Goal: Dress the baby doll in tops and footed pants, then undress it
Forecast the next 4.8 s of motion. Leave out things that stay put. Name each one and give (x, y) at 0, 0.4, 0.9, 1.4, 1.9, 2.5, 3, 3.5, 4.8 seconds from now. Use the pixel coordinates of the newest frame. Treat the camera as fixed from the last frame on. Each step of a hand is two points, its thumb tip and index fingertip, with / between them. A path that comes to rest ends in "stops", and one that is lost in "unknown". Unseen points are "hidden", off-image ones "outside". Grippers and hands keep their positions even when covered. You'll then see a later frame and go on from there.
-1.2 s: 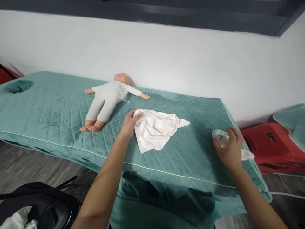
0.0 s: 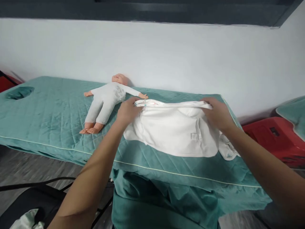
white long-sleeved baby top: (173, 128) (166, 131) (166, 129) (168, 122) (168, 120) (167, 122) (167, 119) (167, 121) (154, 118)
left hand: (141, 108)/(141, 103) (157, 122)/(158, 118) (159, 114)/(156, 107) (161, 108)/(156, 106) (160, 108)/(155, 104) (159, 107)/(155, 106) (161, 104)/(157, 103) (161, 107)/(156, 105) (97, 93)/(107, 100)
right hand: (203, 108)/(200, 101) (171, 124)/(170, 117) (171, 118)/(179, 110) (172, 111)/(178, 105) (175, 112)/(177, 107) (172, 112)/(177, 108) (173, 110)/(177, 105) (170, 112)/(173, 108) (113, 80)/(116, 80)

